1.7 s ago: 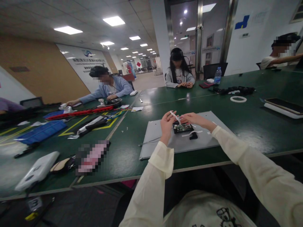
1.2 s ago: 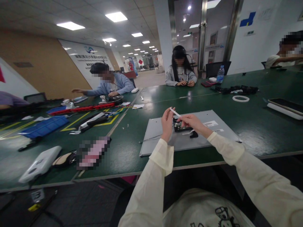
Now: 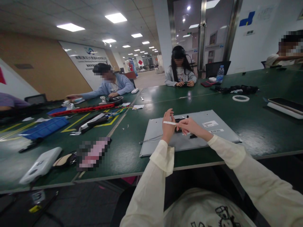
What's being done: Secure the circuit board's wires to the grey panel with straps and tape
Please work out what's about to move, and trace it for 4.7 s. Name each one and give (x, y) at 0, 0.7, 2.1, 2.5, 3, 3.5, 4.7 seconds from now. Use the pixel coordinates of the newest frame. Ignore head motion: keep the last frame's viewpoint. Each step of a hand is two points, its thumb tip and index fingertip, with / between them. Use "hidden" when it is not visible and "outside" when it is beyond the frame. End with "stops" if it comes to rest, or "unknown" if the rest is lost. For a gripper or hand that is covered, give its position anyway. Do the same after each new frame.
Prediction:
white tape strip: (170, 123) (174, 115) (176, 120) (176, 114) (177, 118) (178, 116) (177, 115)
left hand: (172, 117)/(173, 110) (174, 111)/(178, 111) (174, 111)/(178, 111) (160, 108)/(169, 110) (175, 113)/(175, 112) (177, 114)/(177, 114) (174, 112)/(172, 107)
right hand: (176, 124)/(179, 131) (178, 122)/(178, 126) (177, 123)/(176, 126) (178, 124)/(176, 125) (178, 125)/(177, 125) (184, 124)/(178, 115) (179, 123)/(178, 124)

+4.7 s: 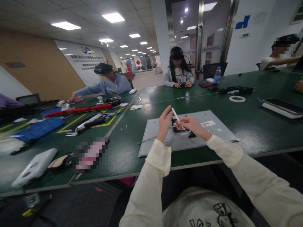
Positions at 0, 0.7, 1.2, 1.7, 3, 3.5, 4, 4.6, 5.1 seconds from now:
white tape strip: (176, 115) (177, 118) (176, 117) (175, 118) (175, 116) (174, 118) (174, 118) (167, 119) (168, 129)
left hand: (173, 112)/(171, 107) (177, 114)/(178, 114) (176, 113)/(177, 113) (174, 113)/(175, 113) (172, 111)/(173, 111) (174, 112)/(176, 113) (172, 111)/(173, 110) (160, 111)/(162, 112) (165, 120)/(164, 118)

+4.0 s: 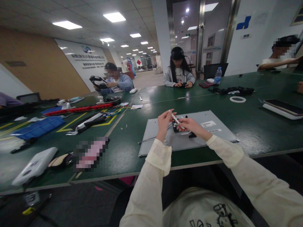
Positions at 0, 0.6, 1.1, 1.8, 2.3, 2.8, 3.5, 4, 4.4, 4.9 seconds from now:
white tape strip: (175, 118) (167, 119) (168, 129) (166, 130) (166, 131) (166, 131) (165, 130) (165, 128) stops
left hand: (172, 111)/(173, 110) (161, 111)/(163, 112) (165, 120)/(164, 118) (165, 124)/(164, 121) (165, 126)/(165, 122) (165, 126)/(166, 122) (162, 125)/(162, 119) (155, 122)/(155, 117) stops
right hand: (178, 125)/(176, 124) (178, 126)/(174, 121) (179, 126)/(175, 124) (175, 139)/(169, 133) (173, 143)/(167, 136) (172, 143)/(167, 137) (173, 143)/(167, 139) (172, 154)/(165, 144) (171, 152)/(165, 142) (171, 145)/(167, 136)

